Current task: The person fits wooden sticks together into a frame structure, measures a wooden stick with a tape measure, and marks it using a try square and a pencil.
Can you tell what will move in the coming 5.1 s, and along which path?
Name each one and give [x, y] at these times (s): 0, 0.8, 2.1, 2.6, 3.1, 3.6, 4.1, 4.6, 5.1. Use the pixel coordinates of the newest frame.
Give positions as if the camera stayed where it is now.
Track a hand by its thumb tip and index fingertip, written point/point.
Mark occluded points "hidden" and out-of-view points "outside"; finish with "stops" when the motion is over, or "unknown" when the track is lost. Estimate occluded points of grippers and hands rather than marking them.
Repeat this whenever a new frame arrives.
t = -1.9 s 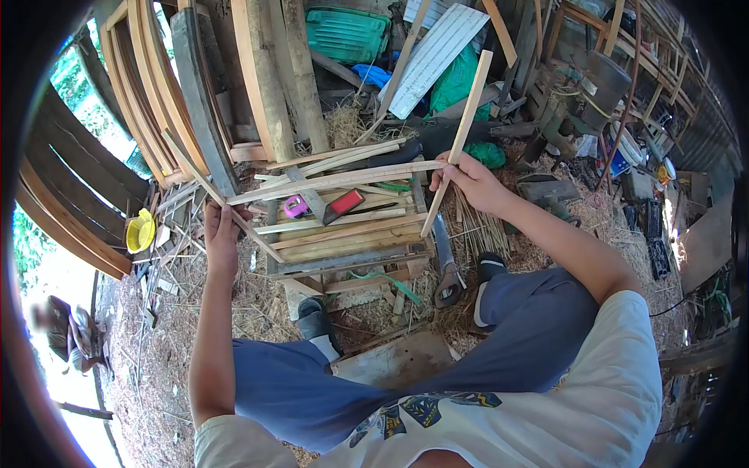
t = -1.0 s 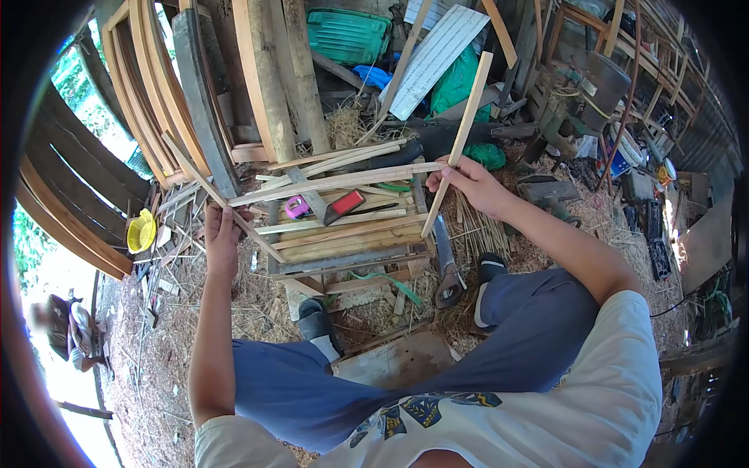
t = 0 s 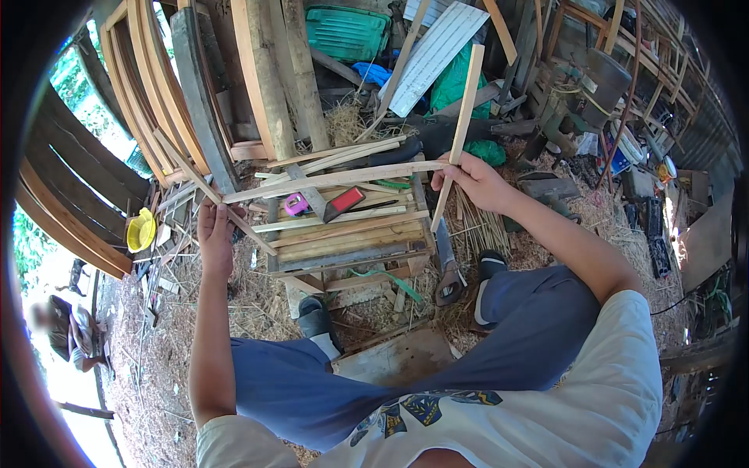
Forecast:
thin wooden stick: [217, 199] [214, 199] [216, 200] [217, 200] [243, 184] [309, 150] [342, 144] [347, 141] [326, 169]
thin wooden stick: [335, 178] [333, 178] [336, 177] [335, 177] [320, 173] [317, 143] [349, 139] [354, 138] [333, 167]
thin wooden stick: [460, 140] [460, 140] [464, 138] [462, 139] [394, 138] [368, 150] [364, 122] [359, 135] [337, 162]
left hand: [222, 205]/[223, 194] [220, 205]/[223, 198] [224, 208]/[229, 207] [222, 205]/[228, 203] [225, 177]/[229, 169] [289, 138]/[294, 129] [329, 127]/[337, 124] [345, 128]/[352, 123] [316, 145]/[322, 144]
right hand: [446, 169]/[439, 172] [446, 170]/[437, 171] [452, 166]/[441, 163] [452, 165]/[441, 164] [429, 185]/[429, 190] [411, 180]/[408, 178] [410, 159]/[404, 146] [385, 158]/[388, 154] [374, 186]/[368, 180]

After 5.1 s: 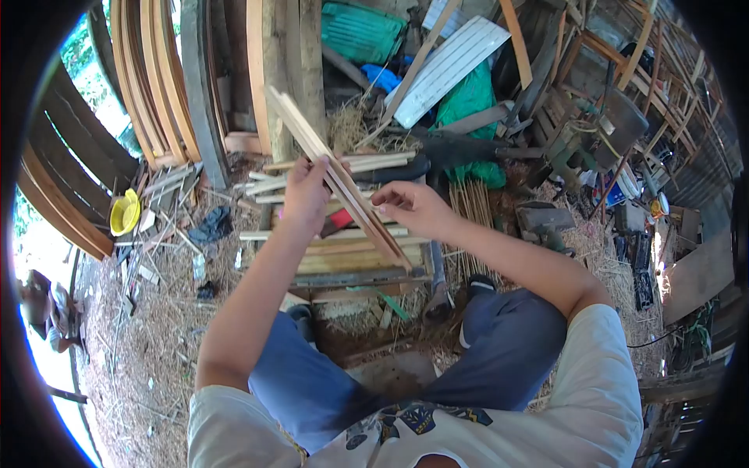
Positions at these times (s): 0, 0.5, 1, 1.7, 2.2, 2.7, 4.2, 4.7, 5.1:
thin wooden stick: [332, 185] [272, 224] [264, 245] [298, 244] [303, 249] [317, 253] hidden hidden hidden
thin wooden stick: [339, 183] [278, 220] [272, 241] [304, 238] [309, 245] [327, 248] stops
thin wooden stick: [344, 178] [283, 218] [275, 237] [309, 235] [315, 244] [327, 244] hidden hidden hidden
thin wooden stick: hidden [337, 243] [345, 178] [366, 179] [381, 205] [366, 203] [315, 231] [321, 231] [323, 230]
left hand: [324, 156]/[331, 155] [245, 189]/[249, 192] [238, 226]/[248, 222] [288, 229]/[291, 224] [288, 237]/[292, 236] [292, 246]/[301, 251] [317, 259]/[324, 246] [318, 252]/[325, 244] [314, 249]/[320, 240]
right hand: [383, 210]/[376, 201] [384, 245]/[383, 236] [408, 208]/[401, 208] [418, 211]/[410, 210] [412, 216]/[402, 220] [396, 222]/[387, 225] [389, 258]/[382, 245] [407, 255]/[405, 246] [403, 246]/[403, 238]

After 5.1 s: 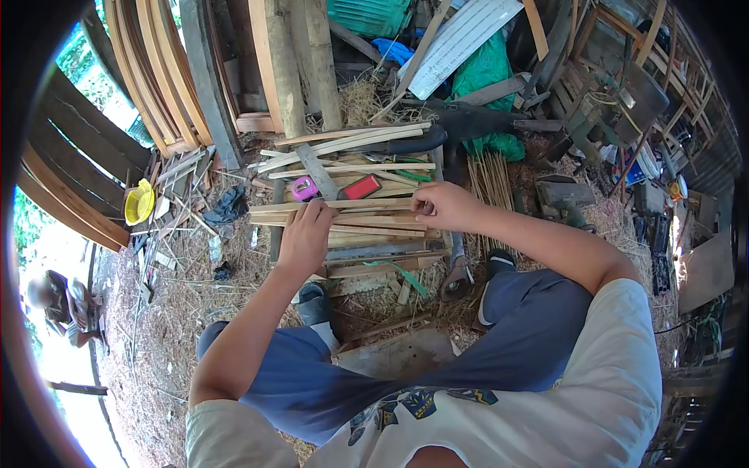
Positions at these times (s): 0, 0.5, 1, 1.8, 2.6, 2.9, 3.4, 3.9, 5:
thin wooden stick: [336, 204] [334, 204] [331, 205] [328, 204] [325, 204] [322, 203] [317, 206] [326, 205] [402, 209]
pink tape measure: [304, 188] [304, 188] [304, 188] [304, 188] [304, 188] [302, 191] [297, 190] [316, 139] [483, 204]
left hand: [327, 224]/[333, 214] [314, 226]/[319, 216] [319, 229]/[325, 221] [312, 229]/[319, 222] [304, 232]/[311, 224] [301, 234]/[308, 224] [300, 233]/[306, 224] [315, 224]/[321, 217] [370, 205]/[379, 198]
right hand: [419, 219]/[420, 211] [414, 190]/[415, 185] [384, 186]/[383, 179] [355, 199]/[355, 192] [322, 189]/[310, 182] [312, 193]/[290, 185] [305, 202]/[286, 183] [314, 137]/[310, 137] [469, 220]/[475, 207]

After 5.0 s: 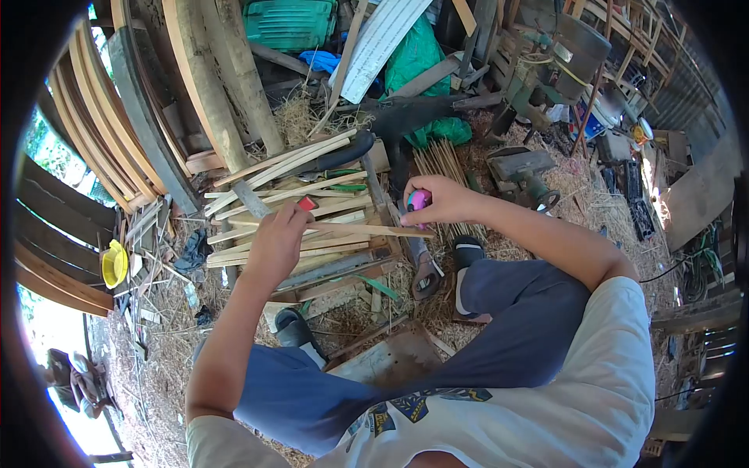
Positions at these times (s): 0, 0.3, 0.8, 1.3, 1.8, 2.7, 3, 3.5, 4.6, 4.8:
thin wooden stick: [307, 245] [307, 245] [307, 245] [307, 245] [307, 245] [276, 250] [283, 239] [303, 234] [308, 199] [308, 193]
thin wooden stick: [334, 227] [313, 212] [302, 193] [289, 163] [239, 164] [194, 181] [180, 184] [171, 188] [174, 201] [177, 198]
pink tape measure: [418, 202] [417, 220] [405, 230] [387, 230] [378, 219] [360, 224] [353, 226] [391, 208] [424, 176] [425, 169]
left hand: [301, 231]/[308, 222] [295, 218]/[305, 205] [287, 199]/[296, 180] [300, 187]/[304, 167] [251, 186]/[253, 168] [214, 207]/[212, 190] [199, 207]/[197, 192] [189, 207]/[185, 191] [193, 226]/[192, 210] [195, 225]/[194, 210]
right hand: [405, 223]/[410, 207] [412, 245]/[410, 229] [402, 254]/[397, 235] [379, 251]/[376, 233] [373, 235]/[378, 229] [342, 246]/[343, 240] [351, 237]/[347, 226] [385, 218]/[374, 209] [412, 185]/[400, 179] [412, 177]/[399, 171]

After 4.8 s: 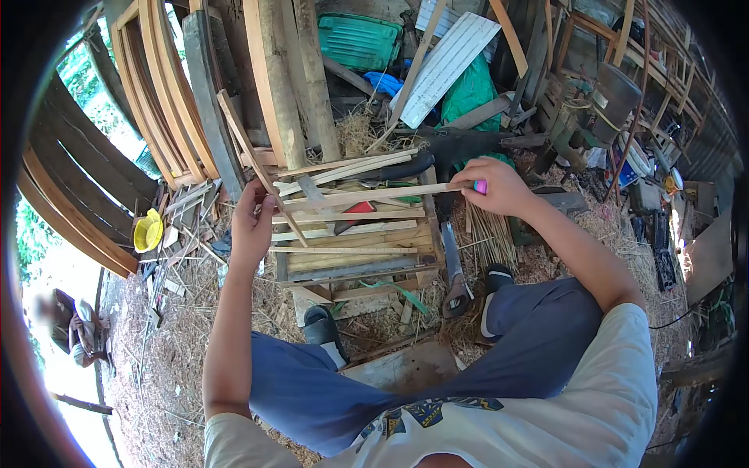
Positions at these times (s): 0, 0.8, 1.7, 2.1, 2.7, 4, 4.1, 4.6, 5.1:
thin wooden stick: [372, 194] [370, 194] [340, 235] [357, 242] stops
thin wooden stick: [259, 170] [258, 173] [248, 161] [286, 151] [370, 147] [437, 167] [436, 166] [441, 166] [443, 164]
pink tape measure: [480, 186] [481, 188] [419, 225] [429, 217] [437, 137] [493, 92] [490, 92] [483, 106] [486, 109]
left hand: [271, 197]/[272, 184] [273, 198]/[271, 185] [265, 179]/[262, 167] [300, 166]/[303, 158] [378, 159]/[381, 146] [437, 199]/[443, 184] [436, 200]/[443, 185] [441, 197]/[448, 182] [442, 198]/[450, 180]
right hand: [468, 192]/[458, 185] [470, 197]/[460, 189] [412, 232]/[405, 225] [405, 199]/[411, 205] [436, 134]/[429, 123] [486, 109]/[506, 71] [483, 111]/[501, 70] [472, 121]/[473, 82] [476, 124]/[472, 81]

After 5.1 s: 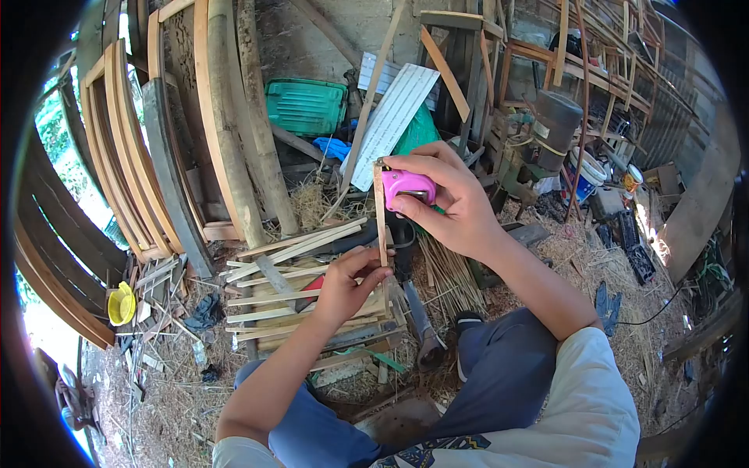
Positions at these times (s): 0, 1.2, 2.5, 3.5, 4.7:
thin wooden stick: [383, 240] [365, 239] [340, 242] [284, 228] [248, 240]
pink tape measure: [407, 190] [386, 225] [387, 284] [386, 280] [386, 276]
left hand: [387, 273]/[391, 254] [372, 266]/[374, 250] [351, 261]/[349, 262] [296, 236]/[300, 235] [229, 236]/[232, 232]
right hand: [399, 206]/[390, 164] [384, 237]/[367, 202] [384, 295]/[369, 273] [387, 289]/[368, 273] [390, 285]/[371, 273]

